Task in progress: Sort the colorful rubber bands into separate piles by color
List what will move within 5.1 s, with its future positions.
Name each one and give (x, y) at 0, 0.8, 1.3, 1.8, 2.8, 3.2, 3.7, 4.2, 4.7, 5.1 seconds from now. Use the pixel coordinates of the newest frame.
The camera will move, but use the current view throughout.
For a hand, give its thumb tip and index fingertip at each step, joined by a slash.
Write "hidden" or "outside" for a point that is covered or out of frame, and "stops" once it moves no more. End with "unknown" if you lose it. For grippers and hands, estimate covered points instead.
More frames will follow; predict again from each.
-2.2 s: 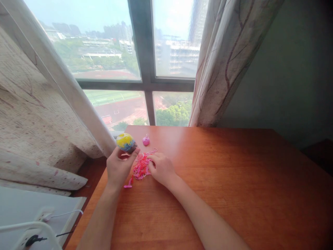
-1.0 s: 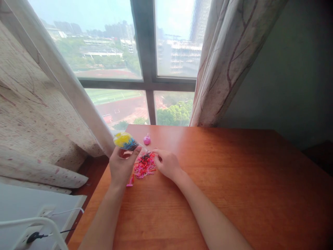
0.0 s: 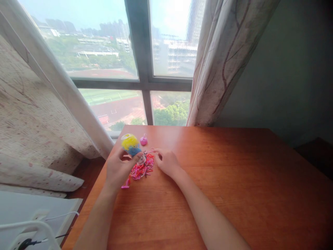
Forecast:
clear plastic bottle: (133, 147) (139, 148) (131, 146) (133, 146) (127, 145) (121, 145) (115, 145) (113, 145) (125, 147) (121, 145)
left hand: (142, 155)/(137, 151) (147, 159)/(142, 152) (139, 149)/(135, 148) (143, 149)/(141, 149) (138, 148)/(134, 146) (132, 150)/(127, 147) (126, 149)/(120, 147) (125, 146)/(120, 148) (130, 147)/(131, 148) (131, 148)/(128, 147)
right hand: (156, 156)/(151, 152) (156, 156)/(151, 152) (150, 155)/(147, 156) (142, 167)/(141, 149) (154, 154)/(151, 150) (152, 156)/(146, 155) (149, 159)/(144, 157) (146, 162)/(140, 158) (139, 169)/(132, 152) (132, 172)/(130, 152)

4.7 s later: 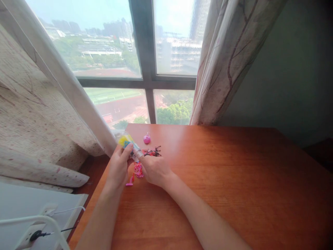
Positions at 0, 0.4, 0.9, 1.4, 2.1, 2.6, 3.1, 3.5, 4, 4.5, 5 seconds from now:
clear plastic bottle: (129, 145) (125, 143) (120, 142) (122, 142) (136, 144) (130, 142) (133, 143) (127, 143) (125, 144) (130, 143) (123, 143)
left hand: (135, 145)/(135, 146) (135, 145)/(132, 145) (132, 146)/(126, 144) (134, 146)/(129, 143) (144, 147)/(142, 147) (141, 146)/(136, 146) (144, 150)/(138, 146) (137, 147)/(133, 144) (133, 143)/(134, 145) (140, 146)/(138, 145) (133, 144)/(131, 143)
right hand: (143, 167)/(136, 150) (137, 169)/(134, 150) (150, 157)/(145, 154) (154, 155)/(149, 153) (145, 167)/(142, 146) (154, 155)/(150, 150) (159, 151)/(154, 150) (155, 154)/(148, 153) (147, 167)/(140, 151) (141, 171)/(138, 151) (143, 165)/(140, 153)

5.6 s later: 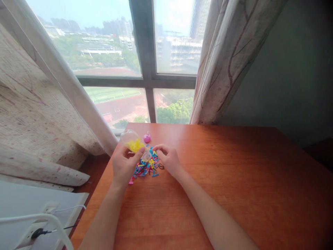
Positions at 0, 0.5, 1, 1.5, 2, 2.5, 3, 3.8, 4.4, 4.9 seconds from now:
clear plastic bottle: (135, 144) (121, 141) (132, 142) (124, 141) (126, 143) (129, 142) (128, 140) (127, 141) (127, 141) (135, 142)
left hand: (145, 150)/(139, 145) (134, 144)/(129, 141) (141, 145)/(140, 146) (134, 143)/(132, 143) (135, 145)/(129, 141) (136, 146)/(131, 144) (135, 143)/(136, 147) unknown
right hand: (157, 152)/(152, 152) (154, 154)/(147, 152) (145, 165)/(139, 146) (142, 164)/(140, 148) (154, 156)/(148, 148) (154, 156)/(149, 149) (141, 169)/(137, 148) (155, 153)/(150, 146) (159, 149)/(155, 146) (153, 153)/(151, 145)

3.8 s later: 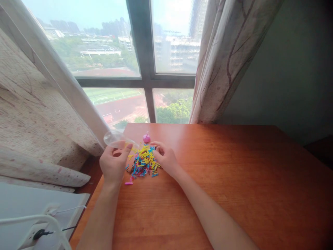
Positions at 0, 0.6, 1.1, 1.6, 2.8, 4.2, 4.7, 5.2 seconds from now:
clear plastic bottle: (126, 141) (126, 142) (134, 143) (137, 144) (142, 136) stops
right hand: (154, 153)/(149, 146) (158, 149)/(154, 146) (152, 153)/(150, 145) (153, 151)/(151, 140) (176, 155)/(173, 149) (186, 155)/(181, 155) stops

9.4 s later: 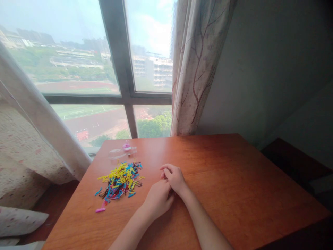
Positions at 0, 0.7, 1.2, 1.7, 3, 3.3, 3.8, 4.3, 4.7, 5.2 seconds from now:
pile of colorful rubber bands: (121, 181) (121, 181) (121, 181) (121, 181) (119, 181) (121, 178) (143, 181) (172, 183) (164, 189) (153, 198)
left hand: (170, 194)/(174, 193) (170, 193)/(175, 192) (170, 194)/(175, 192) (170, 193)/(174, 192) (117, 189)/(109, 170) (121, 181)/(123, 167) (138, 186)/(143, 172) (172, 187)/(171, 170) (143, 182)/(142, 168) (122, 191)/(119, 180)
right hand: (165, 171)/(160, 171) (165, 171)/(160, 171) (165, 171)/(160, 171) (165, 170)/(160, 171) (124, 193)/(125, 165) (124, 182)/(120, 168) (146, 186)/(143, 173) (178, 184)/(172, 169) (174, 178)/(170, 170) (152, 200)/(148, 185)

